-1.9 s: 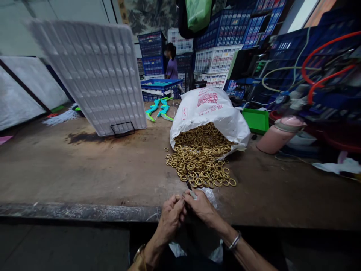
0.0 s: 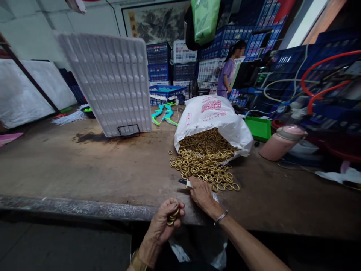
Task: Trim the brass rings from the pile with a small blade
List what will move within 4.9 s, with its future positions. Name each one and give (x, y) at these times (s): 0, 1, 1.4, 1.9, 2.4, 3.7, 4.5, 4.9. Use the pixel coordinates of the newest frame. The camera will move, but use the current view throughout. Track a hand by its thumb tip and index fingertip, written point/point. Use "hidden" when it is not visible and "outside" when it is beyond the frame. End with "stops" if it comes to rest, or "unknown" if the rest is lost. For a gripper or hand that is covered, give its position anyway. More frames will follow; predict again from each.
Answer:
small blade with white handle: (186, 183) (197, 187) (197, 186) (195, 187) (194, 195) (199, 193) (199, 192) (196, 190)
handful of brass rings: (173, 216) (183, 193) (186, 191) (188, 196) (186, 217) (183, 223) (189, 244) (188, 252)
left hand: (178, 204)/(177, 205) (186, 196)/(189, 188) (186, 192)/(191, 193) (189, 195)/(190, 198) (190, 202)/(191, 212) (185, 208)/(186, 215) (195, 231)/(192, 238) (193, 247)/(191, 252)
right hand: (194, 186)/(191, 186) (192, 192)/(193, 194) (192, 188)/(194, 191) (190, 187)/(194, 194) (186, 193)/(190, 201) (188, 195)/(188, 203) (208, 198)/(202, 195) (198, 193)/(197, 188)

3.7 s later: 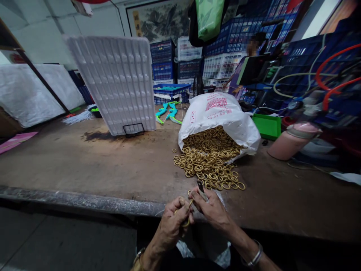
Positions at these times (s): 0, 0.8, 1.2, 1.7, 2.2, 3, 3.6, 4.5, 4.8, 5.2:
small blade with white handle: (202, 190) (203, 190) (200, 188) (198, 192) (188, 195) (198, 192) (198, 191) (192, 205) (192, 202) (203, 194)
handful of brass rings: (186, 219) (192, 239) (192, 247) hidden hidden hidden hidden hidden hidden hidden
brass ring: hidden (192, 194) (192, 194) (191, 193) (191, 195) (189, 198) (189, 200) (186, 204) (187, 204) (185, 197)
left hand: (188, 205)/(189, 211) (198, 227)/(195, 234) (196, 243)/(194, 248) unknown
right hand: (191, 192)/(191, 200) (212, 196)/(206, 193) (202, 191)/(201, 186) (198, 194)/(198, 190) (198, 198)/(193, 195) (192, 195)/(192, 204) (190, 195)/(192, 201) (203, 213)/(193, 208) (202, 211)/(194, 208) (208, 200)/(202, 200)

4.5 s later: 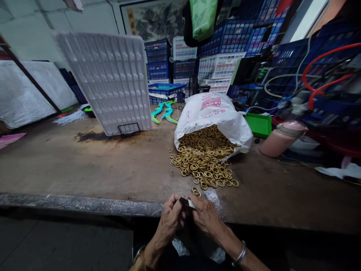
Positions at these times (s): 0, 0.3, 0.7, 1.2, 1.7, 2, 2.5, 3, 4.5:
small blade with white handle: (188, 203) (188, 201) (198, 192) (207, 187) (197, 192) stops
brass ring: (182, 203) (183, 203) (181, 195) (180, 196) (176, 199) (173, 210) hidden hidden hidden
brass ring: (196, 192) (196, 192) (196, 192) (196, 192) (195, 194) (195, 195) (189, 201) (191, 204) (188, 194)
left hand: (183, 198)/(183, 206) (183, 199)/(184, 208) (181, 194)/(184, 203) (179, 196)/(181, 203) (174, 195)/(178, 195) (175, 194)/(176, 202) (189, 204)/(191, 196) (186, 202)/(189, 204) (186, 191)/(186, 199)
right hand: (199, 210)/(189, 206) (198, 209)/(189, 206) (203, 198)/(197, 198) (210, 193)/(206, 193) (199, 195)/(198, 192) (201, 195)/(200, 194) (191, 197)/(194, 198) (188, 196)/(190, 201) (189, 192)/(187, 193)

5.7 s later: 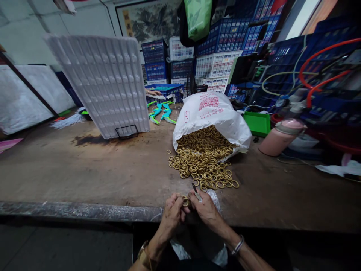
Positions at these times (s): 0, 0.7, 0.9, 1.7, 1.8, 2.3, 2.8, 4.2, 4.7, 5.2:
small blade with white handle: (196, 192) (192, 197) (195, 192) (193, 193) (192, 193) (198, 188) (194, 191) (186, 201) (186, 195) (187, 194)
left hand: (183, 195)/(184, 201) (182, 197)/(181, 201) (181, 198)/(180, 196) (185, 203)/(188, 206) (184, 203)/(187, 207) (188, 201)/(190, 202) (187, 199)/(189, 204) (182, 201)/(182, 203) (181, 199)/(180, 204) (178, 199)/(179, 204)
right hand: (190, 193)/(191, 199) (183, 201)/(183, 201) (185, 199)/(185, 202) (185, 197)/(188, 204) (184, 198)/(188, 205) (189, 192)/(191, 201) (187, 194)/(189, 203) (196, 207)/(190, 203) (200, 198)/(195, 197) unknown

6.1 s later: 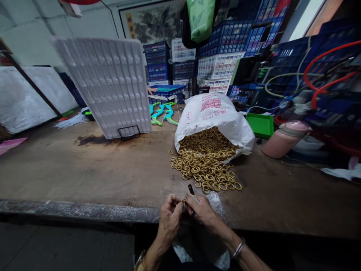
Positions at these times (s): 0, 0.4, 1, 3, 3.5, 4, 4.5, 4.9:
small blade with white handle: (192, 193) (193, 191) (196, 190) (208, 188) (211, 199) (203, 197) (207, 199) (210, 203)
brass ring: hidden hidden hidden hidden (201, 201) (197, 210) (201, 210) (202, 212)
left hand: (185, 201)/(182, 206) (186, 200)/(184, 201) (186, 199)/(184, 205) (209, 239)/(207, 241) (195, 205)/(193, 197) (195, 210)/(202, 206) (200, 211)/(206, 216) (204, 214)/(203, 222)
right hand: (186, 195)/(188, 208) (186, 195)/(187, 204) (189, 195)/(189, 204) (211, 191)/(207, 187) (202, 200)/(204, 207) (200, 209)/(199, 211) (202, 202)/(203, 208) (203, 205)/(205, 211)

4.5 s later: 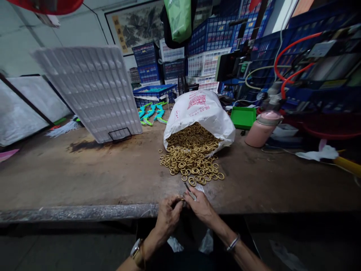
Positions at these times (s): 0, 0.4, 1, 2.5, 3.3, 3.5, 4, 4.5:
small blade with white handle: (190, 190) (191, 194) (184, 204) (193, 187) (193, 184) (193, 184) stops
brass ring: (183, 201) (184, 203) (178, 207) hidden hidden hidden hidden hidden
left hand: (182, 202)/(187, 205) (184, 203)/(185, 211) (179, 200)/(181, 209) (184, 190)/(184, 194) (182, 193)/(182, 189) (181, 193)/(183, 188) (182, 193)/(183, 199) (182, 193)/(182, 200)
right hand: (184, 194)/(186, 199) (185, 196)/(187, 201) (195, 208)/(187, 205) (187, 188)/(189, 194) (188, 184)/(188, 190) (187, 185)/(188, 191) (185, 187)/(186, 193) (188, 188)/(188, 195)

